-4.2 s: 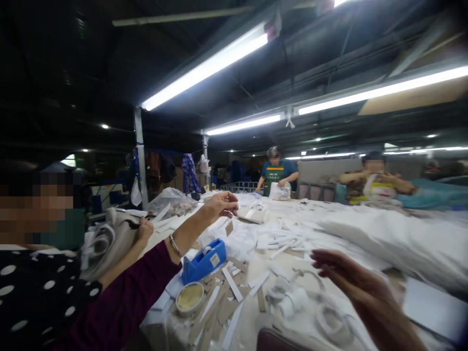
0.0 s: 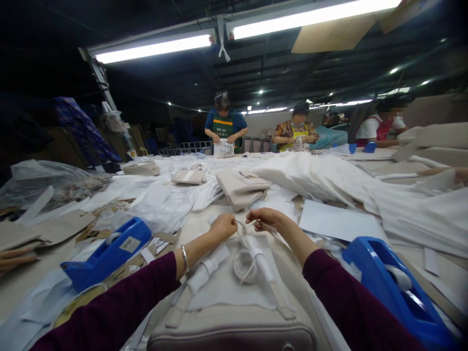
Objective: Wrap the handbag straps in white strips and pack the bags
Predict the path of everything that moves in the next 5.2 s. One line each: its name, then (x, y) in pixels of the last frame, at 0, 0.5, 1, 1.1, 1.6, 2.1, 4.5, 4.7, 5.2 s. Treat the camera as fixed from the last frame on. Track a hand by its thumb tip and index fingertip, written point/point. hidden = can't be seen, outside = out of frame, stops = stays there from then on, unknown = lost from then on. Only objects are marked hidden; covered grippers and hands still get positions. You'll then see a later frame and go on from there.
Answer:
beige handbag: (234, 297) (234, 297) (234, 297) (234, 297) (234, 297) (234, 297) (236, 308) (220, 318) (219, 325)
brown hang tag with string: (263, 226) (246, 221) (245, 218) (246, 212) (240, 219) (237, 220) hidden hidden hidden
left hand: (235, 230)/(236, 231) (234, 220)/(231, 216) (233, 218)/(229, 212) (232, 218)/(229, 212) (231, 215)/(230, 209) (232, 220)/(234, 219) (178, 268)/(190, 263) (165, 309)/(168, 285) (191, 322)/(171, 300)
right hand: (249, 217)/(248, 218) (246, 223)/(245, 219) (248, 226)/(244, 215) (246, 220)/(246, 215) (239, 219)/(241, 221) (246, 226)/(243, 217) (283, 269)/(281, 257) (232, 280)/(224, 272) (220, 283)/(209, 293)

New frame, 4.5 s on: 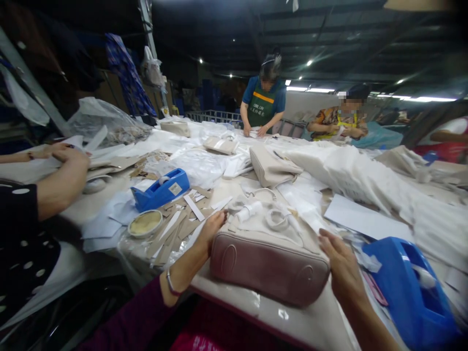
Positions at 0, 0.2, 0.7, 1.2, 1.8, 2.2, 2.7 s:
beige handbag: (269, 252) (267, 250) (262, 255) (263, 257) (254, 257) (239, 252) (240, 248)
left hand: (226, 212)/(232, 212) (227, 232)/(225, 219) (241, 247)/(226, 230) (241, 245)/(228, 231) (240, 245)/(230, 230) (223, 232)/(227, 233) (233, 226)/(228, 221)
right hand: (319, 235)/(314, 228) (279, 229)/(271, 222) (261, 230)/(251, 235) (261, 232)/(250, 238) (245, 247)/(242, 248) (242, 247)/(237, 243) (240, 246)/(236, 242)

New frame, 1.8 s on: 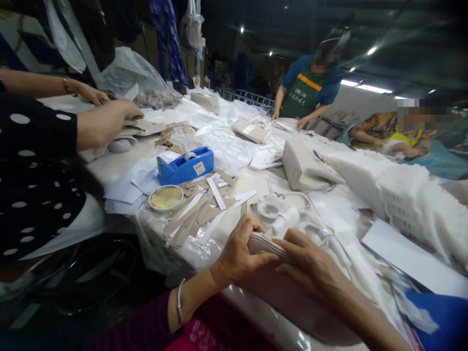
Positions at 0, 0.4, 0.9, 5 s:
beige handbag: (292, 278) (270, 262) (271, 258) (299, 277)
left hand: (279, 260)/(266, 235) (254, 234)/(255, 235) (266, 230)/(256, 220) (240, 231)/(250, 226)
right hand: (280, 261)/(275, 259) (279, 261)/(269, 252) (278, 261)/(270, 251) (356, 293)/(349, 276)

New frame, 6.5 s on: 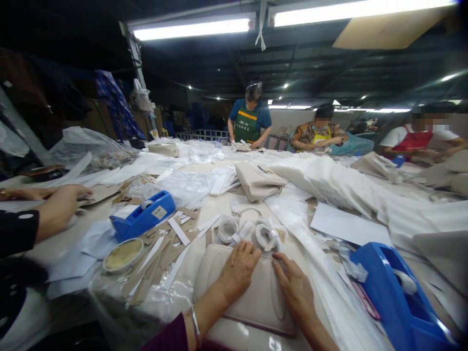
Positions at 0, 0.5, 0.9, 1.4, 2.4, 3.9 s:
left hand: (251, 261)/(261, 260) (238, 243)/(234, 231) (238, 236)/(233, 230) (241, 235)/(237, 229) (232, 225)/(226, 218) (252, 219)/(253, 222)
right hand: (277, 263)/(273, 257) (249, 251)/(240, 247) (249, 249)/(241, 235) unknown

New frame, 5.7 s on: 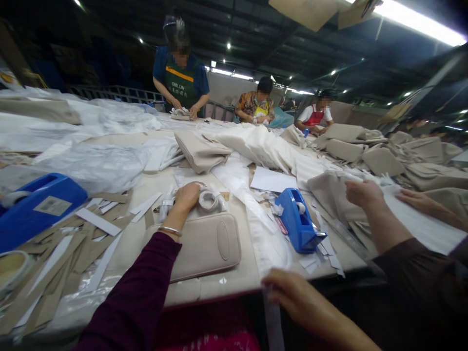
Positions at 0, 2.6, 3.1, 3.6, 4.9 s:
long white wrapping strip: (273, 317) hidden hidden (187, 316) (187, 187)
left hand: (197, 192)/(199, 194) (183, 186)/(185, 187) (181, 189)/(185, 184) (184, 185)/(186, 180) (185, 189)/(190, 192)

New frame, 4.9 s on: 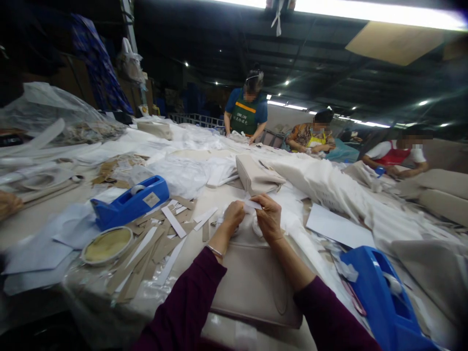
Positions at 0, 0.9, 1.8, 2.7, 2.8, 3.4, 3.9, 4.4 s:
long white wrapping strip: (249, 209) (246, 289) (247, 309) (245, 333) (244, 335) (244, 307) (244, 284) (246, 275)
left hand: (244, 209)/(246, 213) (253, 218)/(255, 219) (244, 281)/(257, 270) (248, 298)/(258, 272) (249, 297)/(257, 269) (242, 303)/(254, 289) (235, 295)/(242, 299) (241, 292)/(246, 275)
right hand: (255, 204)/(249, 205) (245, 295)/(239, 297) (256, 319)/(238, 306) outside outside outside (250, 265)/(247, 274) (251, 257)/(246, 263)

